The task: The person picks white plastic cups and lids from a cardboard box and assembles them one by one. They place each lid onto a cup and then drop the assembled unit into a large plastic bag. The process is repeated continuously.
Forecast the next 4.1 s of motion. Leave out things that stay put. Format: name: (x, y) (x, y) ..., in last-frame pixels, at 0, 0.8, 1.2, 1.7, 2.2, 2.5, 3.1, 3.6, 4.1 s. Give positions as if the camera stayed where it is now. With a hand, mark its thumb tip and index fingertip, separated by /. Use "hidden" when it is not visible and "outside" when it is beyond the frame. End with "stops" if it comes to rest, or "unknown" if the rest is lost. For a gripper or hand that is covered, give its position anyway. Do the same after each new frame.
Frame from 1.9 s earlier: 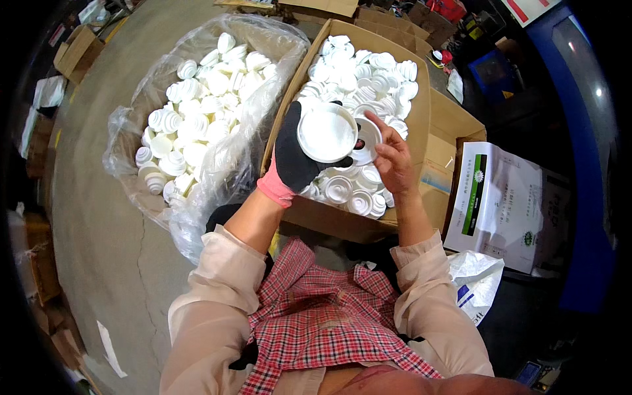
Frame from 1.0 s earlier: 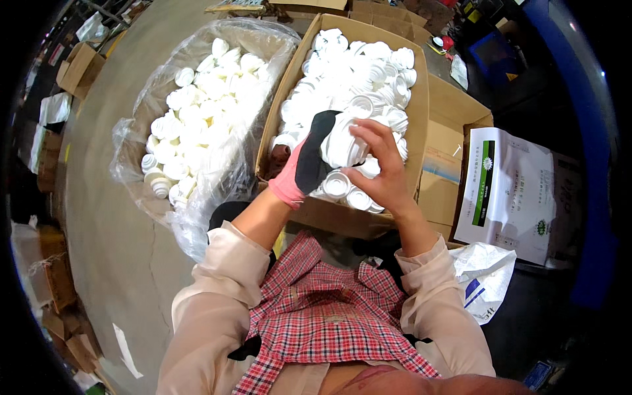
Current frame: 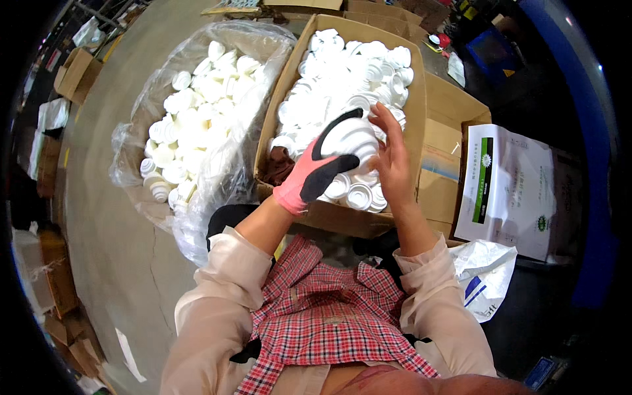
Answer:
white plastic cup: (341, 140) (336, 141) (341, 151) (320, 143) hidden hidden hidden hidden hidden
white ridged lid: (355, 144) (339, 134) (344, 147) (325, 138) hidden hidden hidden hidden hidden
left hand: (359, 160)/(356, 117) (308, 115)/(334, 116) (333, 130)/(345, 130) (313, 140)/(314, 121) (315, 114)/(330, 115) (351, 128)/(352, 129) (360, 131)/(354, 124) (360, 152)/(356, 142) (354, 138)/(346, 133)
right hand: (368, 149)/(375, 112) (342, 172)/(358, 117) (338, 187)/(355, 123) (335, 169)/(347, 122) (329, 177)/(328, 163) (327, 196)/(321, 180) (328, 197)/(322, 178) (332, 196)/(330, 181) (341, 178)/(345, 177)

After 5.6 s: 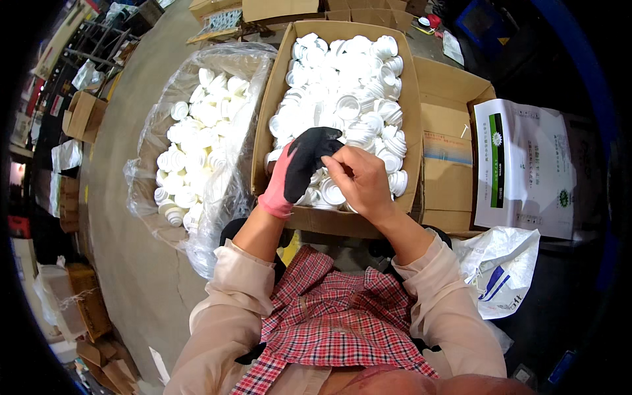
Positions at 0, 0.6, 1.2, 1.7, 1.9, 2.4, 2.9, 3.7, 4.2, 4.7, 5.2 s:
left hand: (318, 142)/(334, 136) (310, 162)/(320, 155) (317, 168)/(326, 169) (325, 165)/(329, 164) (327, 165)/(331, 165) (320, 166)/(325, 164) (315, 168)/(323, 164) (325, 174)/(333, 163) stops
right hand: (328, 164)/(340, 167) (331, 171)/(323, 163) (327, 175)/(329, 171) (335, 175)/(334, 170) (335, 174)/(335, 169) (329, 172)/(329, 167) (321, 171)/(322, 168) (325, 175)/(326, 173) (326, 178)/(325, 176) stops

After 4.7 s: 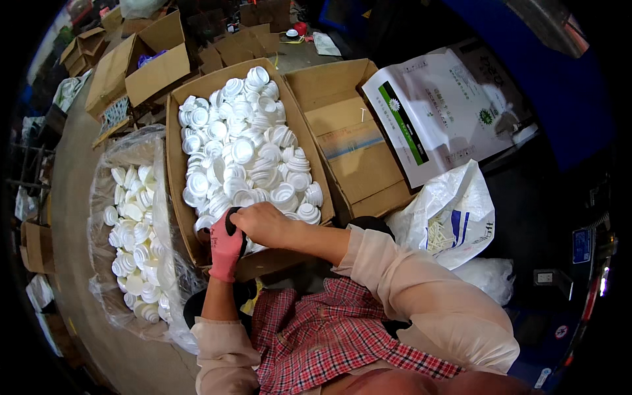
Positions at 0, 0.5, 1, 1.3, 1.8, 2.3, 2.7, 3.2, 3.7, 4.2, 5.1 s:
white plastic cup: hidden (416, 171) (416, 171) (395, 159) (351, 136) (299, 112) (240, 163) (239, 196) (257, 199) (259, 228) (130, 251)
white plastic cup: hidden hidden hidden hidden hidden hidden (256, 217) (249, 214) (266, 217) (255, 239) (258, 232)
white plastic sprue: hidden (397, 175) hidden hidden hidden (267, 150) (233, 205) (263, 200) (256, 153) (421, 166) hidden
left hand: (239, 221)/(240, 211) (241, 221)/(241, 213) (247, 224)/(247, 212) (254, 231)/(253, 214) (268, 238)/(266, 219) (261, 215)/(248, 196) (255, 227)/(244, 189) (249, 234)/(239, 210) (255, 234)/(242, 209) (258, 232)/(250, 211) (142, 217)/(140, 201)
right hand: (242, 226)/(242, 224) (244, 226)/(243, 225) (326, 150)/(327, 149) (377, 187)/(378, 186) (370, 183)/(374, 181) (319, 114)/(325, 94) (271, 149)/(262, 139) (258, 180)/(255, 182) (267, 153)/(262, 162) (427, 171)/(423, 164) (200, 230)/(186, 214)

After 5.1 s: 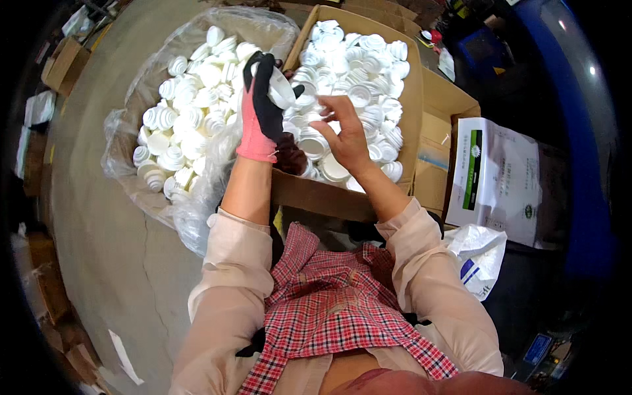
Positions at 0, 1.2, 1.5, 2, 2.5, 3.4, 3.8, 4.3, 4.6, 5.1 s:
white plastic cup: (279, 89) (340, 111) (349, 121) (364, 119) hidden hidden hidden hidden hidden hidden
white plastic cup: (335, 167) (335, 167) (335, 167) (335, 167) (335, 167) (348, 127) (352, 137) (346, 134) (338, 118) (318, 98)
brown cloth: (289, 155) (390, 121) (371, 141) (370, 148) (358, 173) (353, 145) (384, 123) (379, 118) (353, 161) (329, 165)
left hand: (277, 74)/(280, 60) (347, 109)/(344, 89) (343, 98)/(361, 109) (360, 115)/(361, 103) (334, 131)/(322, 117) (336, 107)/(374, 124) (364, 137)/(366, 110) (357, 129)/(355, 106) (343, 112)/(335, 88) (291, 74)/(335, 70)
right hand: (314, 129)/(314, 106) (376, 130)/(380, 114) (372, 151)/(373, 144) (360, 139)/(368, 129) (347, 171)/(348, 162) (354, 157)/(355, 149) (375, 123)/(378, 116) (369, 127)/(374, 121) (341, 140)/(338, 139) (366, 166)/(367, 158)

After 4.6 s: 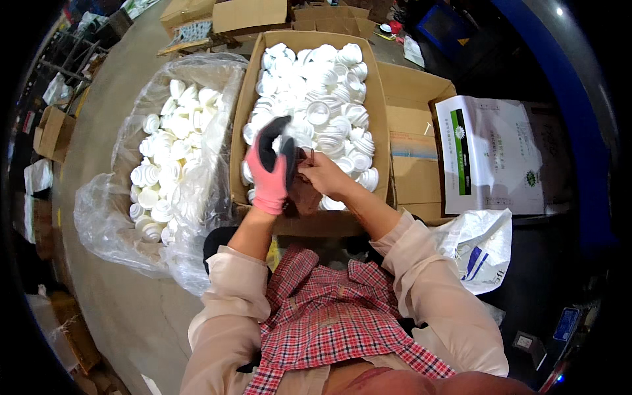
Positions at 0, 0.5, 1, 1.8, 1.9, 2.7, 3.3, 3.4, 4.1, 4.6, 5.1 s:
white plastic cup: (283, 148) (250, 137) (268, 147) (292, 155) (293, 155) (293, 152) (317, 155) (314, 155) (295, 170) (284, 160) hidden
white ridged lid: hidden hidden (308, 140) (304, 151) (305, 151) (301, 148) (324, 150) (317, 150) (297, 165) (288, 155) hidden
brown cloth: (303, 188) (284, 198) stops
left hand: (276, 145)/(264, 124) (219, 126)/(257, 107) (292, 158)/(269, 123) (311, 167)/(295, 128) (315, 170)/(295, 126) (308, 159)/(304, 137) (320, 166)/(307, 146) (302, 157)/(298, 144) (289, 157)/(298, 147) (270, 150)/(279, 142) (179, 151)/(188, 138)
right hand: (293, 168)/(292, 167) (339, 181)/(338, 173) (324, 146)/(315, 126) (310, 178)/(302, 136) (312, 177)/(306, 136) (310, 179)/(301, 137) (344, 117)/(323, 135) (343, 114)/(320, 129) (313, 206)/(305, 139) (312, 171)/(310, 132) (286, 187)/(281, 179)

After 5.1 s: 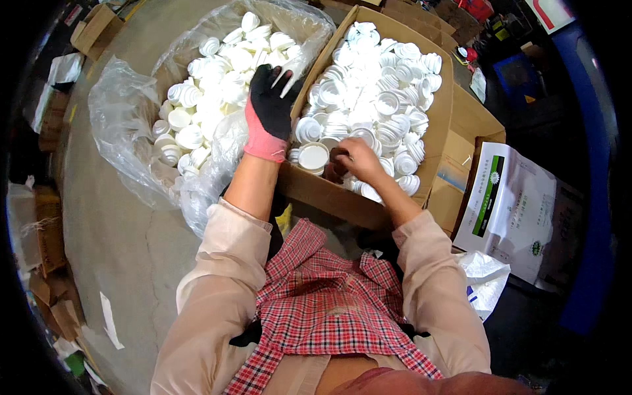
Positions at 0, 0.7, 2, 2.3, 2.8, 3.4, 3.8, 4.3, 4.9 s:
white plastic cup: (313, 157) (331, 106) (367, 129) (366, 129) (364, 132) (382, 137) (388, 139) (369, 134) (362, 147)
white ridged lid: hidden hidden (400, 131) (393, 131) (385, 132) (403, 138) (403, 136) (389, 131) (381, 145)
left hand: (256, 76)/(270, 68) (301, 76)/(346, 83) (380, 137)/(384, 107) (385, 138)/(396, 105) (369, 111)/(383, 111) (397, 152)/(394, 129) (392, 134)/(393, 121) (381, 118)/(389, 114) (384, 142)/(383, 128)
right hand: (340, 159)/(338, 149) (380, 114)/(385, 97) (386, 157)/(402, 113) (386, 161)/(399, 120) (381, 159)/(390, 121) (443, 121)/(410, 118) (441, 118)/(409, 117) (383, 171)/(409, 113) (382, 178)/(395, 125)

